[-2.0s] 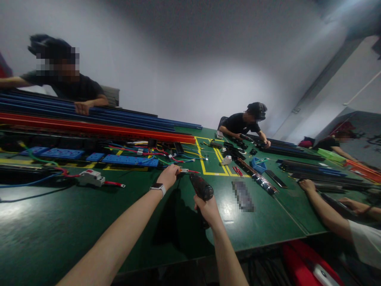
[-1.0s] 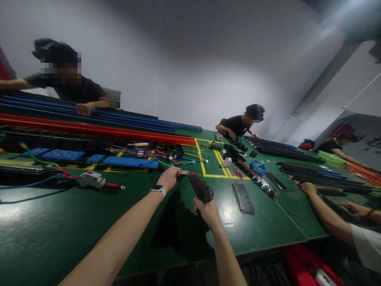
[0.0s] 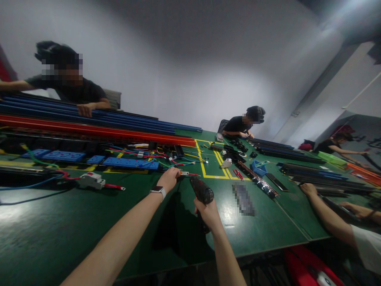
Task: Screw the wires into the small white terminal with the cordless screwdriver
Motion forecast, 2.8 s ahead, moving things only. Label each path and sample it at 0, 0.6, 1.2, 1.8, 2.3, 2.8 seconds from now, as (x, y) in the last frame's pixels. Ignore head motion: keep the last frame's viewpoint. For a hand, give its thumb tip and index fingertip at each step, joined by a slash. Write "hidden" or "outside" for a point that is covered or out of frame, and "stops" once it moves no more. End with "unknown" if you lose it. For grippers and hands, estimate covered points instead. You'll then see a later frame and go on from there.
black cordless screwdriver: (202, 193) (202, 193) (202, 194) (202, 194) (213, 191) (213, 175)
right hand: (195, 200)/(195, 202) (196, 200)/(195, 203) (196, 201)/(195, 201) (196, 201)/(195, 202) (203, 195)/(204, 194) (209, 181)/(213, 171)

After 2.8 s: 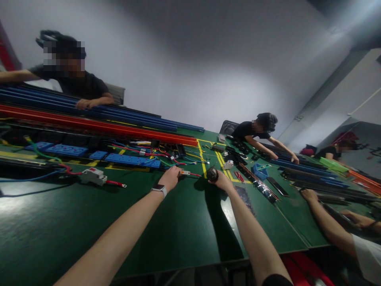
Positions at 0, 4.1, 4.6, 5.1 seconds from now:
small white terminal block: (185, 173) (124, 163) (115, 163) (114, 166)
blue socket strip with wires: (98, 156) hidden hidden (65, 149)
right hand: (210, 182)/(214, 173) (116, 166)/(127, 163) (110, 169)/(120, 165) (116, 176)/(123, 166)

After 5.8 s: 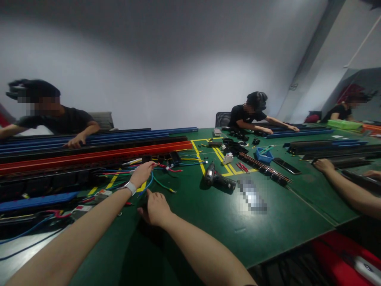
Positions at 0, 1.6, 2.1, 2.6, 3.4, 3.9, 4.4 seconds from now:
small white terminal block: (228, 159) (226, 158) (213, 153) (175, 176) stops
red wire: (175, 171) (164, 180) (164, 179) (165, 178) (169, 177) stops
left hand: (155, 165)/(156, 166) (167, 180)/(170, 179) (166, 178)/(168, 178) (166, 178)/(170, 177) stops
right hand: (141, 210)/(148, 189) (224, 159)/(231, 154) (213, 147)/(214, 151) (175, 176)/(178, 172) (178, 174)/(180, 169) (177, 177)/(179, 172) (176, 178)/(178, 172)

